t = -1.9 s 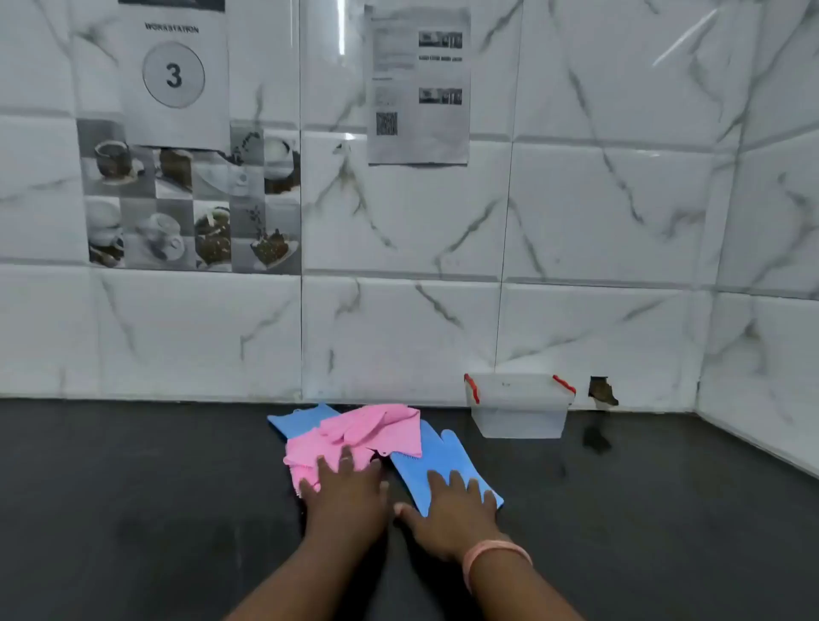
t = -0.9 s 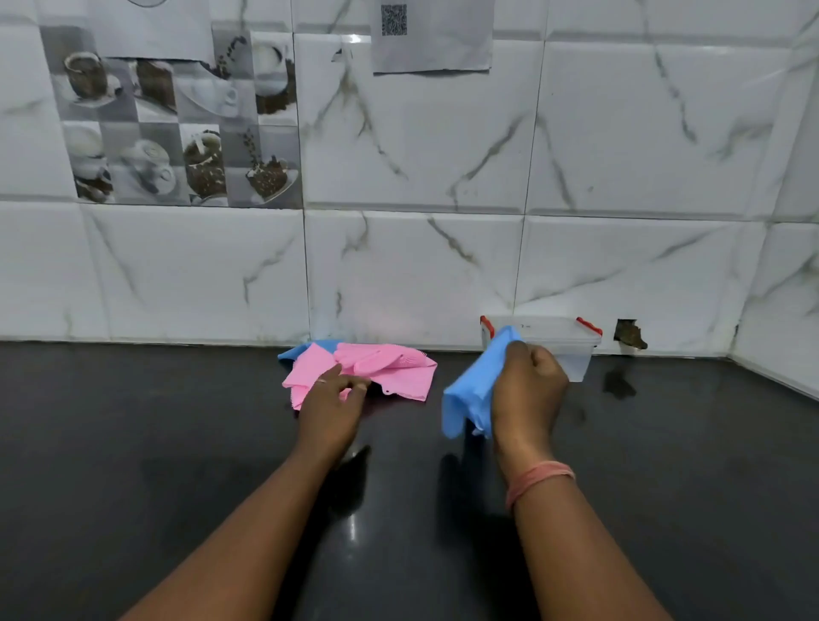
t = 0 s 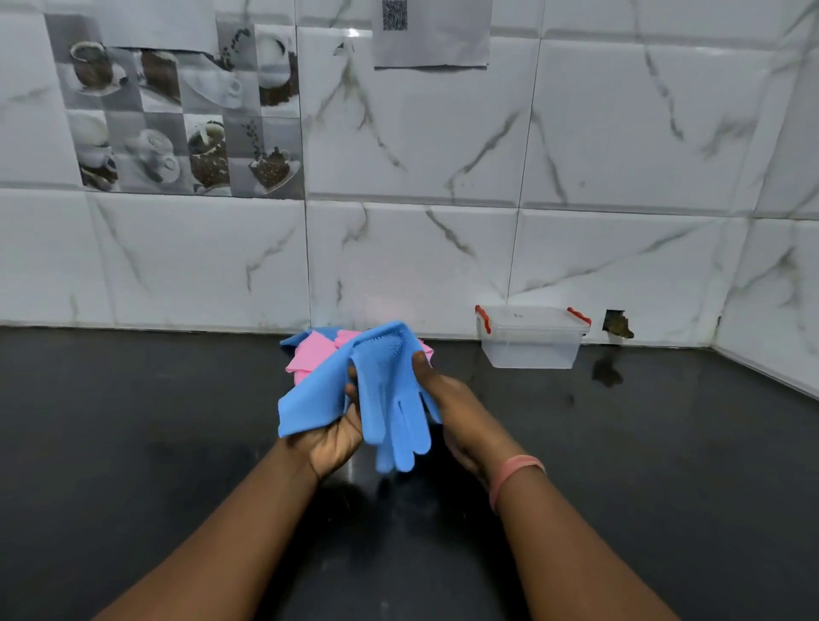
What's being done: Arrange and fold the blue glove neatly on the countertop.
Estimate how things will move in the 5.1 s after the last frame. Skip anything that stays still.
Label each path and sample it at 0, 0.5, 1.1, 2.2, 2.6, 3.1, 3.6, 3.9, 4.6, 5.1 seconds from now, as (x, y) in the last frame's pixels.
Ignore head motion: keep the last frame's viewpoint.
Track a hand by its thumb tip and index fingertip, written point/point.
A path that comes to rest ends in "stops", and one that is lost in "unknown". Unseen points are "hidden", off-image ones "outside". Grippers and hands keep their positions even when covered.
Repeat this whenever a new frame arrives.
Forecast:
blue rubber glove: (371, 378) (392, 418) (425, 499) (391, 481) (430, 495) (439, 510) (397, 450) stops
pink rubber glove: (424, 351) (424, 351) (424, 351) (424, 351) (424, 351) (424, 351) (424, 351) (368, 341) (344, 326) (379, 406)
left hand: (368, 357)/(386, 353) (318, 348)/(377, 397) (440, 480)/(383, 464) (358, 441)/(376, 464) (367, 435)/(352, 460) (424, 451)/(413, 410) (357, 381)/(369, 377) (340, 365)/(350, 370) (339, 313)/(369, 315) (384, 364)/(384, 332)
right hand: (410, 355)/(390, 379) (451, 423)/(436, 420) (450, 459)/(440, 416) (456, 407)/(493, 365) (455, 410)/(477, 396) (452, 425)/(462, 410) (407, 394)/(410, 392) (377, 375)/(370, 372) (369, 288)/(362, 282) (429, 313)/(426, 315)

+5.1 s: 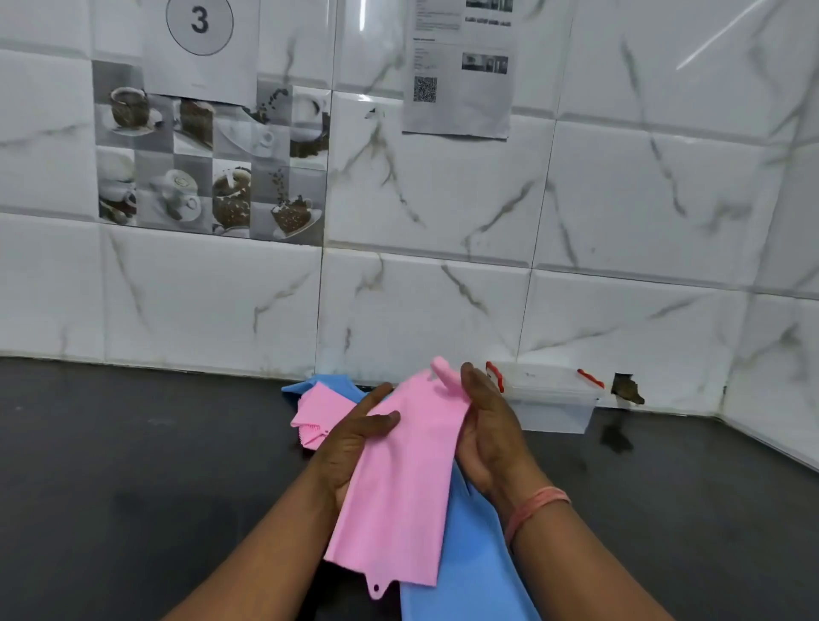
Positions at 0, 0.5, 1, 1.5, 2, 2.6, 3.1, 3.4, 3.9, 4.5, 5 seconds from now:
blue rubber glove: (328, 384) (328, 384) (328, 384) (328, 384) (328, 384) (328, 384) (328, 384) (328, 384) (328, 384) (352, 392) (394, 336)
pink rubber glove: (404, 474) (460, 382) (469, 519) (444, 565) (454, 555) (461, 570) (469, 565) (481, 516) (450, 385) (434, 401) (429, 408)
left hand: (407, 425)/(404, 388) (346, 378)/(359, 359) (429, 413)/(454, 422) (419, 470)/(414, 466) (419, 455)/(404, 451) (392, 440)/(389, 441) (415, 459)/(384, 442) (416, 426)/(426, 429) (362, 424)/(365, 406) (366, 430)/(366, 405) (383, 395)/(364, 392)
right hand: (455, 372)/(447, 372) (484, 339)/(474, 323) (481, 489)/(456, 465) (460, 467)/(468, 492) (461, 466)/(464, 462) (460, 466)/(478, 447) (461, 479)/(488, 459) (470, 456)/(465, 453) (488, 348)/(482, 345) (392, 404)/(397, 396) (433, 302)/(427, 303)

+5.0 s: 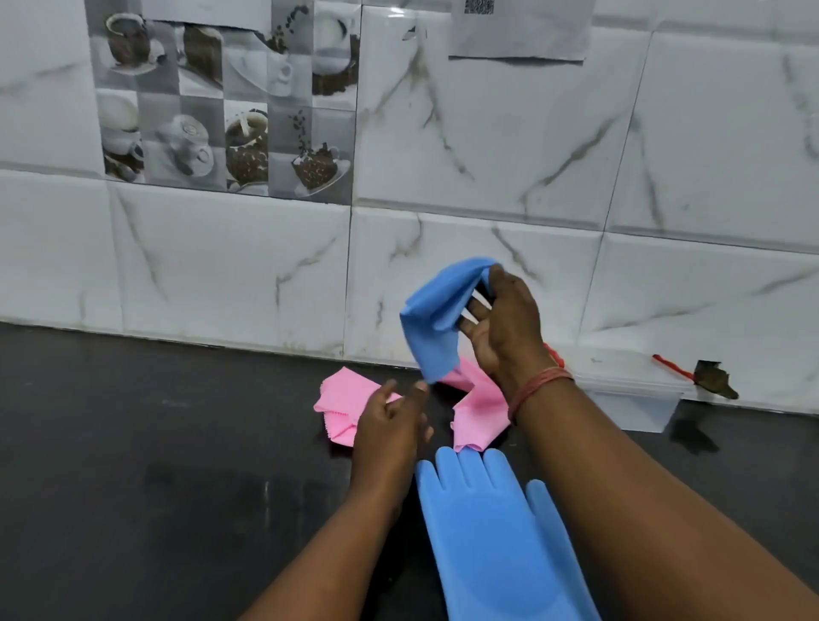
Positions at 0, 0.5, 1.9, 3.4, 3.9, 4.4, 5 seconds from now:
blue rubber glove: (439, 314) (402, 397) (568, 538) (498, 563) (528, 610) outside outside
pink rubber glove: (480, 403) (478, 401) (463, 395) stops
left hand: (424, 386)/(399, 379) (401, 385)/(419, 386) (525, 447)/(510, 426) (466, 474)/(478, 483) (451, 486)/(449, 475) (492, 489)/(471, 477) (477, 481)/(455, 491)
right hand: (486, 272)/(478, 273) (485, 388)/(482, 388) (561, 435)/(536, 416) (530, 468)/(521, 477) (538, 544)/(506, 533) (558, 572)/(548, 570) (547, 510)/(591, 546)

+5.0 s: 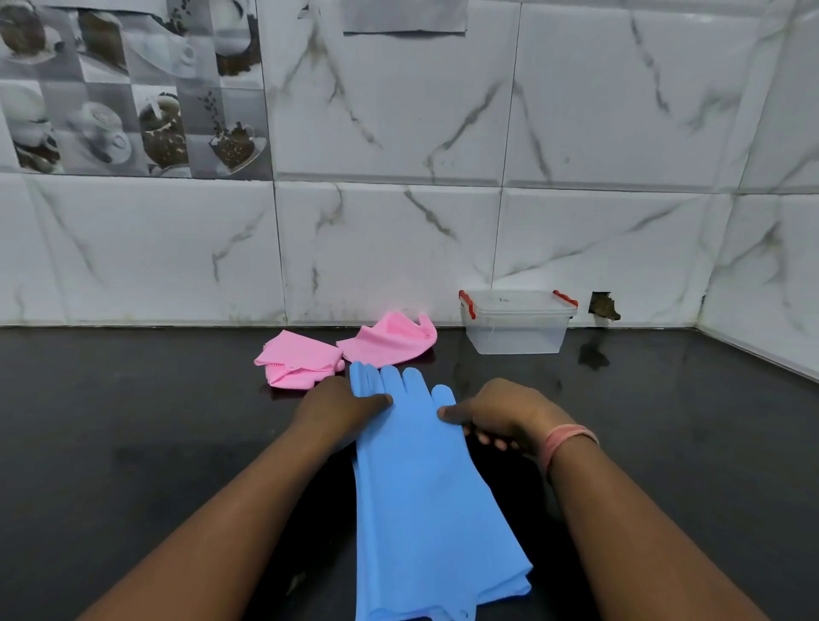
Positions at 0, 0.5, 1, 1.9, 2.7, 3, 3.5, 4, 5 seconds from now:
blue rubber glove: (502, 590) (502, 590) (502, 590) (502, 590) (502, 590) outside (421, 553) (421, 534) (367, 386)
blue rubber glove: (429, 499) (429, 491) (434, 485) (423, 485) (414, 496) (413, 505) (420, 491) (418, 495) (379, 367)
left hand: (386, 395)/(371, 406) (376, 386)/(362, 353) (370, 373)/(376, 353) (342, 379)/(343, 371) (380, 521)/(358, 553) (394, 552)/(350, 565) (373, 445)/(367, 456) (386, 452)/(374, 454) (315, 345)/(364, 332)
right hand: (441, 409)/(471, 428) (399, 395)/(401, 354) (393, 368)/(391, 360) (420, 462)/(439, 437) (462, 502)/(480, 516) (457, 511)/(499, 513) (429, 425)/(453, 427) (425, 438)/(469, 453) (439, 366)/(438, 352)

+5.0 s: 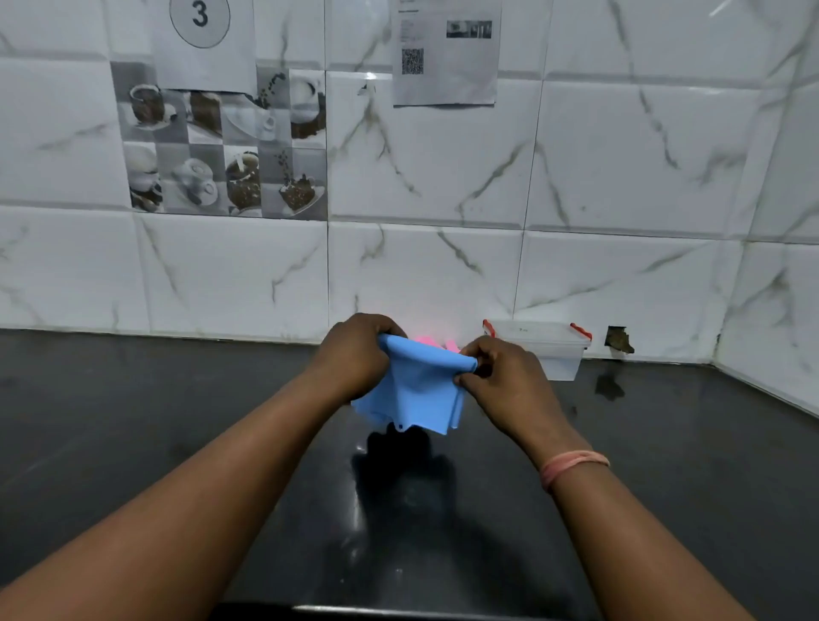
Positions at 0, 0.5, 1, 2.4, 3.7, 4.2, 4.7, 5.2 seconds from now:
blue rubber glove: (416, 384) (436, 385) (436, 457) (433, 466) (434, 475) (440, 437) (489, 418) (527, 411)
blue rubber glove: (416, 379) (435, 376) (435, 450) (433, 458) (435, 467) (442, 428) (490, 410) (524, 405)
left hand: (367, 359)/(405, 350) (401, 344)/(400, 313) (401, 412)/(400, 394) (395, 441)/(406, 436) (395, 416)/(395, 386) (437, 418)/(440, 411) (473, 409)/(476, 401) (460, 412)/(466, 397)
right hand: (463, 381)/(463, 370) (473, 337)/(473, 334) (462, 407)/(464, 416) (460, 430)/(458, 444) (453, 448)/(476, 439) (464, 390)/(468, 387) (499, 417)/(497, 395) (555, 424)/(534, 412)

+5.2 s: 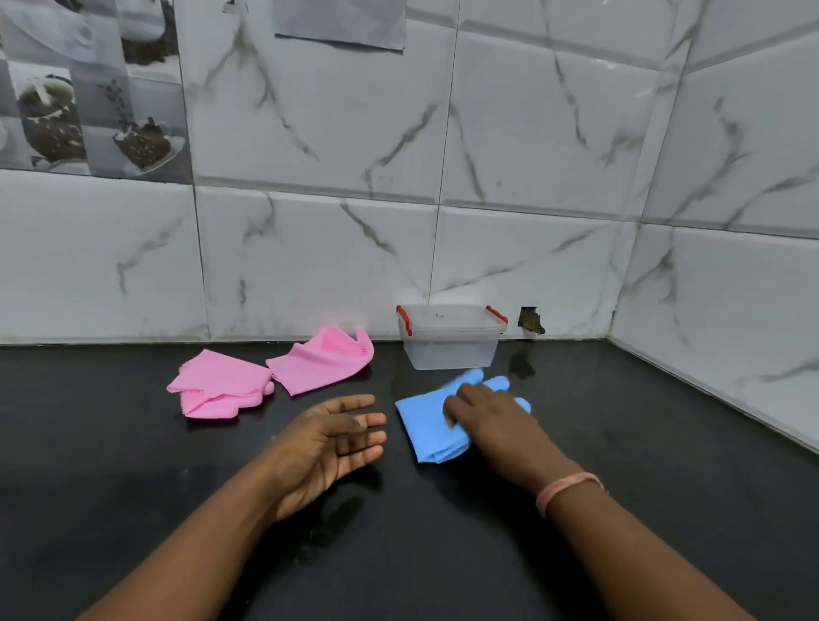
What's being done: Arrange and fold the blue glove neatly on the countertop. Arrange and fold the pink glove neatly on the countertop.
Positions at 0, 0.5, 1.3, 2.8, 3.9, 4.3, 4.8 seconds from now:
blue rubber glove: (445, 420) (458, 423) (477, 445) stops
blue rubber glove: (442, 415) (458, 417) (477, 437) stops
pink rubber glove: (322, 360) (322, 360) (322, 360) (295, 426) (338, 429) (306, 535) (328, 540)
left hand: (369, 428)/(377, 405) (365, 429)/(376, 407) (265, 397)/(268, 377) (143, 365)/(262, 366) (242, 338)/(266, 332) (259, 453)/(237, 481) (285, 456)/(280, 424)
right hand: (474, 427)/(453, 415) (428, 409)/(434, 399) (282, 415)/(278, 388) (342, 349)/(324, 337) (341, 344)/(326, 340) (331, 443)/(346, 465) (316, 447)/(336, 416)

